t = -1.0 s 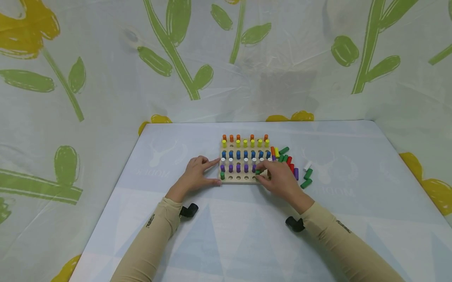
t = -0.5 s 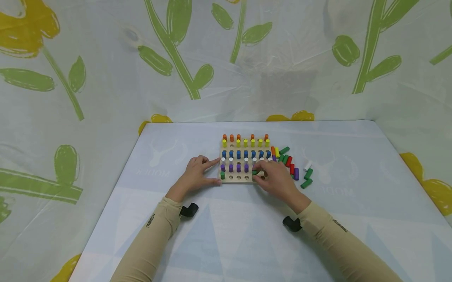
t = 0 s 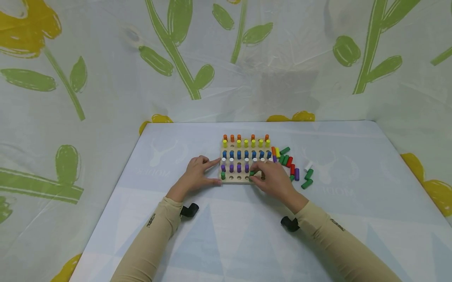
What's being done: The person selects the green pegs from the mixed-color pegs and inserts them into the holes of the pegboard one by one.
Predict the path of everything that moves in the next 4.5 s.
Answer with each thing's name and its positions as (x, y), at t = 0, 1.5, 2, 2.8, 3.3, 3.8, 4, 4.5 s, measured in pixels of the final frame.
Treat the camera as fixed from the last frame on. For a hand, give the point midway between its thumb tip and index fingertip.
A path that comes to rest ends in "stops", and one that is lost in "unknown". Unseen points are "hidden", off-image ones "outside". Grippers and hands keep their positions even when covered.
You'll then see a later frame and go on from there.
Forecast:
green wooden peg: (252, 173) (244, 173) (240, 173) (236, 174) (233, 174) stops
right hand: (249, 177) (240, 177) (236, 176) (232, 176) stops

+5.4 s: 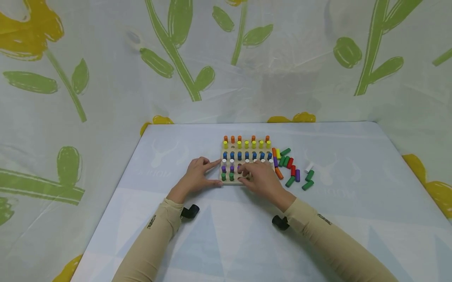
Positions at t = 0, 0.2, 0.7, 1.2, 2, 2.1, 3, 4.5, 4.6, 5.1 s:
right hand: (238, 178) (239, 177) (243, 177) (247, 177) (255, 177) (256, 177) (266, 179) (282, 181) (283, 181) (287, 181)

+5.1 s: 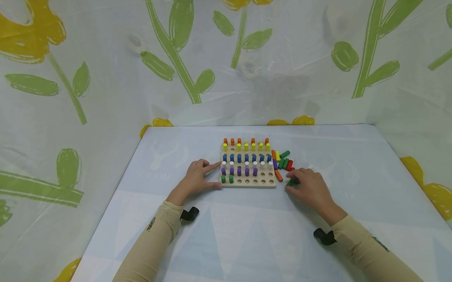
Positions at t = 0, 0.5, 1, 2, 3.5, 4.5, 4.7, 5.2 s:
green wooden peg: (291, 183) (291, 184) (290, 184) (290, 185) (291, 184) (286, 182) (285, 182) (281, 180)
right hand: (287, 184) (288, 185) (286, 185) (288, 182) (287, 187) (281, 185) (281, 185) (277, 183)

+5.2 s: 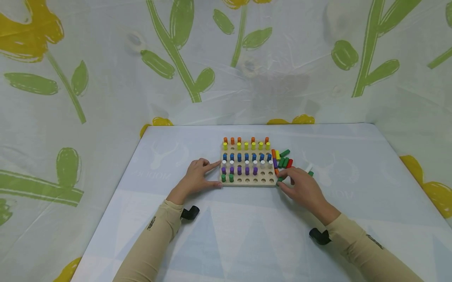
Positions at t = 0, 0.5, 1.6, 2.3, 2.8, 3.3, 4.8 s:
green wooden peg: (281, 179) (277, 179) (271, 179) (266, 178) (262, 178) (258, 177) (247, 176)
right hand: (277, 182) (274, 182) (267, 182) (262, 181) (258, 181) (254, 180) (243, 179)

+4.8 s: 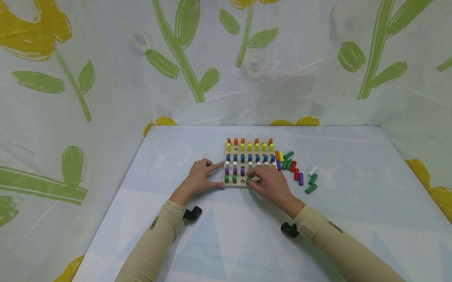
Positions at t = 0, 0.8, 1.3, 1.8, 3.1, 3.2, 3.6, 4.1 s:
right hand: (246, 180) (241, 180) (240, 179) (240, 179) (248, 181) (249, 181) (254, 181) (258, 180)

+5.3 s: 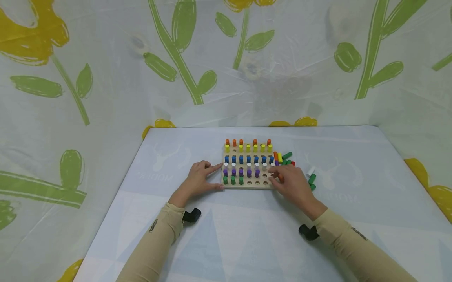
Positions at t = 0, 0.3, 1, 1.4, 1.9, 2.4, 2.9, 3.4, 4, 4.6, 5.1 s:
right hand: (268, 177) (272, 175) (277, 172) (279, 170) (282, 166) (282, 166) (282, 166) (282, 165) (282, 165) (285, 161) (285, 162)

